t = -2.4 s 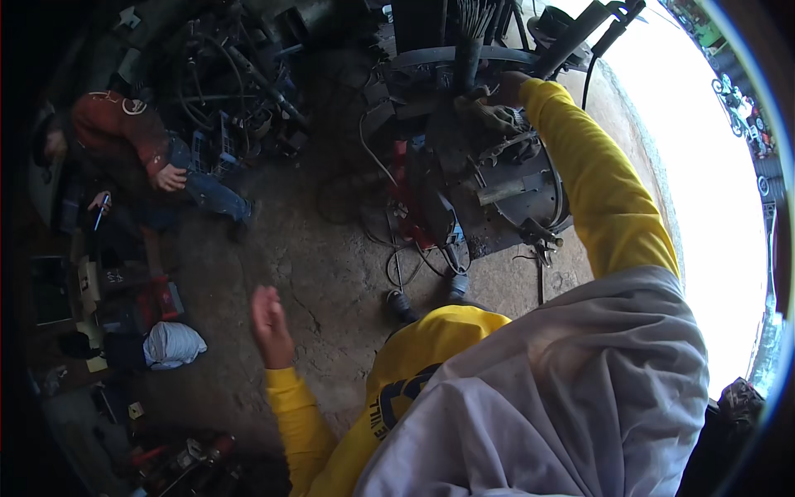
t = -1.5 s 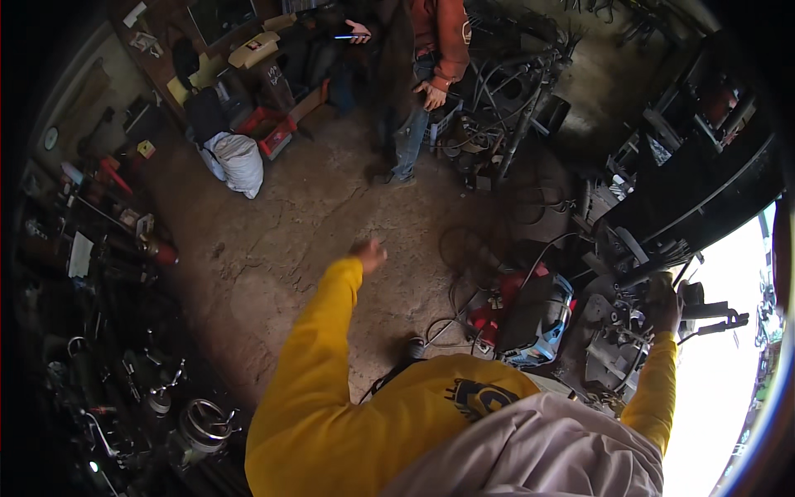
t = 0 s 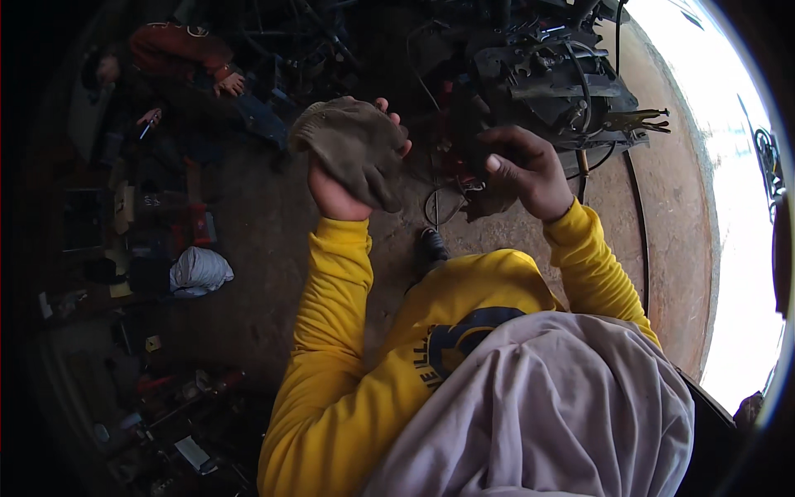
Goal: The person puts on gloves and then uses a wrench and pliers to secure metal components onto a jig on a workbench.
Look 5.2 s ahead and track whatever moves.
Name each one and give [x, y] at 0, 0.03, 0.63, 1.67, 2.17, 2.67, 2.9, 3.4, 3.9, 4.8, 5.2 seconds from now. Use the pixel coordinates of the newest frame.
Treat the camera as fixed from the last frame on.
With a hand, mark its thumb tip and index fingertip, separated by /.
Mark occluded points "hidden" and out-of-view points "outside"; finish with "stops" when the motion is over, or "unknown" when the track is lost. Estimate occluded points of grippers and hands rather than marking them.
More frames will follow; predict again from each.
left hand: [319, 132]/[366, 101] [324, 134]/[371, 102] [419, 182]/[415, 175] [404, 189]/[420, 182] [430, 195]/[438, 195] [468, 235]/[464, 226] [477, 223]/[469, 217] [485, 236]/[478, 233] [497, 245]/[492, 235] [464, 218]/[469, 198] [459, 193]/[467, 181]
right hand: [481, 158]/[474, 132] [483, 171]/[476, 142] [505, 173]/[493, 171] [448, 213]/[433, 186] [468, 200]/[464, 183] [460, 181]/[442, 168] [469, 160]/[461, 137] [460, 169]/[451, 152] [450, 167]/[443, 143] [432, 228]/[438, 217] [426, 216]/[432, 207]

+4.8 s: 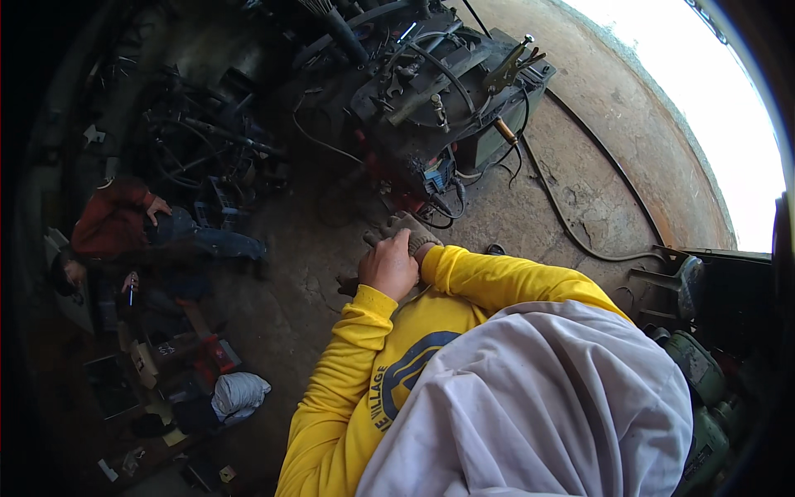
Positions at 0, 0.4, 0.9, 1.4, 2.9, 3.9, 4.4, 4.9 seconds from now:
left hand: [407, 256]/[403, 236] [390, 238]/[392, 223] [393, 245]/[385, 241] [405, 238]/[397, 239] [344, 249]/[348, 228] [375, 257]/[375, 249] [316, 241]/[347, 217] [311, 188]/[344, 161]
right hand: [391, 276]/[394, 263] [382, 268]/[385, 256] [384, 252]/[388, 240] [397, 257]/[397, 248] [395, 252]/[379, 243] [374, 262]/[372, 254] [359, 300]/[345, 288] [356, 257]/[359, 243]

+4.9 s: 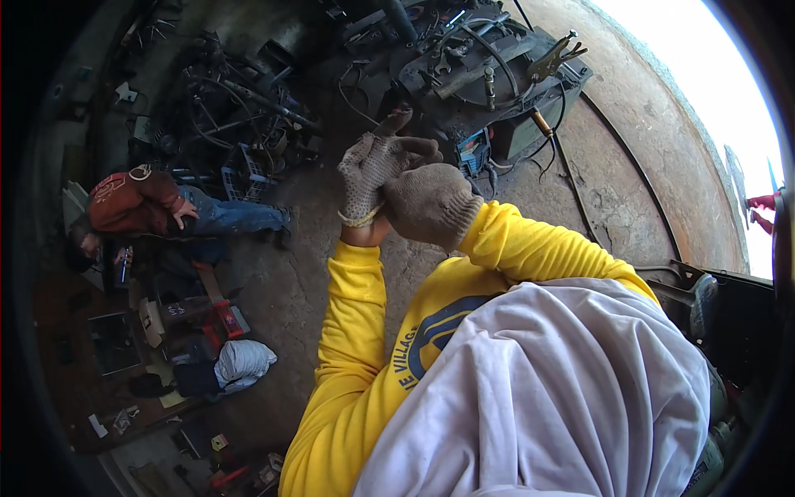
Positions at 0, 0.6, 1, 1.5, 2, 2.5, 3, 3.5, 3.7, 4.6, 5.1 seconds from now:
left hand: [367, 135]/[402, 114] [333, 110]/[360, 75] [299, 104]/[347, 69] [316, 105]/[351, 86] [333, 127]/[379, 102] [384, 128]/[401, 110] [419, 176]/[410, 155] [422, 193]/[414, 185] [419, 191]/[405, 187] [434, 198]/[421, 205] [463, 183]/[463, 198]
right hand: [398, 211]/[402, 198] [379, 205]/[382, 190] [379, 220]/[389, 211] [377, 219]/[384, 208] [395, 147]/[396, 127] [419, 135]/[414, 118] [400, 183]/[383, 164] [405, 205]/[399, 193] [417, 203]/[416, 194] [414, 225]/[414, 214] [452, 220]/[463, 218]

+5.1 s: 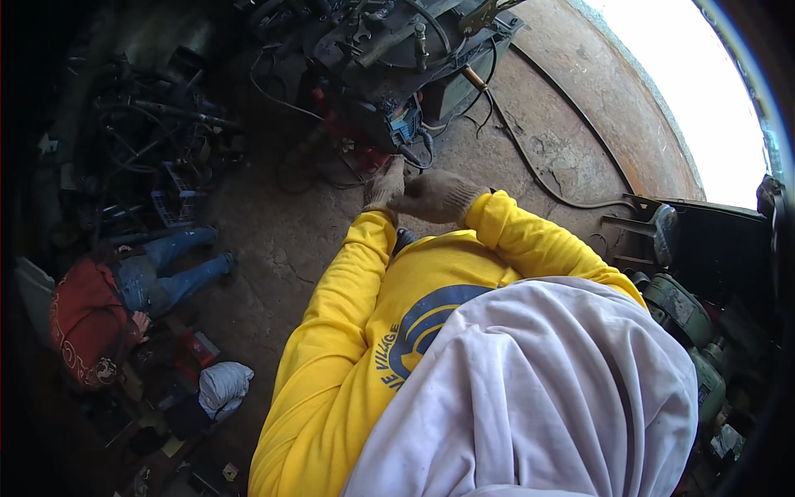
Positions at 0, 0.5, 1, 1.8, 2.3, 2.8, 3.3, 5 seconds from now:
left hand: [398, 155]/[401, 169] [411, 131]/[419, 138] [477, 155]/[468, 163] [473, 142]/[462, 154] [417, 217]/[419, 222] outside outside [589, 174]/[586, 179]
right hand: [394, 198]/[405, 194] [464, 192]/[459, 193] [486, 157]/[480, 155] [483, 113]/[479, 114] outside outside outside [337, 42]/[331, 49]

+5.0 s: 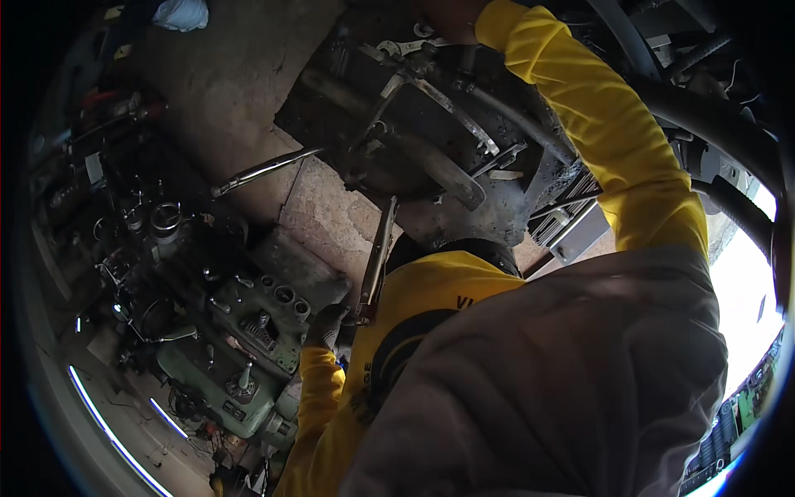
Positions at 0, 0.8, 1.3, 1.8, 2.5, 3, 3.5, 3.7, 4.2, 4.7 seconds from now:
steel hex nut: hidden hidden hidden [377, 151] [381, 148] [380, 147] [381, 145] [382, 128] [414, 98] [414, 98]
left hand: [345, 311]/[347, 307] [354, 296]/[355, 293] [357, 292]/[360, 289] [361, 293]/[364, 292] [363, 295]/[363, 290] [361, 293]/[363, 290] [364, 292]/[366, 290] stops
right hand: [441, 20]/[436, 13] [400, 135]/[377, 109] [389, 145]/[360, 116] [398, 138]/[376, 125] [395, 140]/[372, 118] [397, 142]/[383, 118] [389, 133]/[379, 115] [391, 138]/[373, 128] [423, 80]/[409, 59] [439, 23]/[434, 14]

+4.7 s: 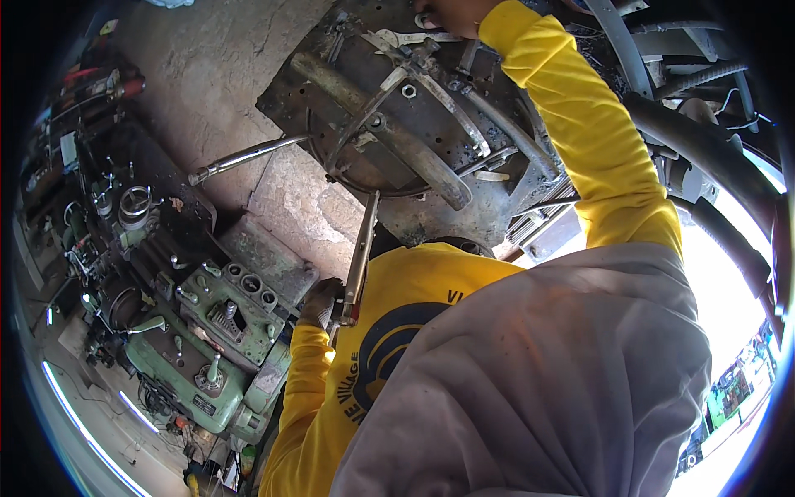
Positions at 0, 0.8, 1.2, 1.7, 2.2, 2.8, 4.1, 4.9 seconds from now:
large silver open-end wrench: [447, 37] [447, 37] [447, 37] [447, 37] [447, 37] [447, 37] [415, 46] [429, 37]
flat metal washer: [424, 20] [378, 116] hidden hidden hidden outside hidden hidden
left hand: [331, 283]/[340, 284] [336, 283]/[344, 286] [336, 284]/[342, 286] [334, 284]/[338, 280] [344, 288]/[348, 285] [345, 285]/[350, 286] [345, 285]/[351, 293] [351, 289]/[349, 280]
right hand: [444, 17]/[439, 7] [375, 119]/[361, 108] [451, 4]/[442, 0] outside outside [503, 3]/[512, 2] [404, 80]/[392, 69] [427, 30]/[424, 6]

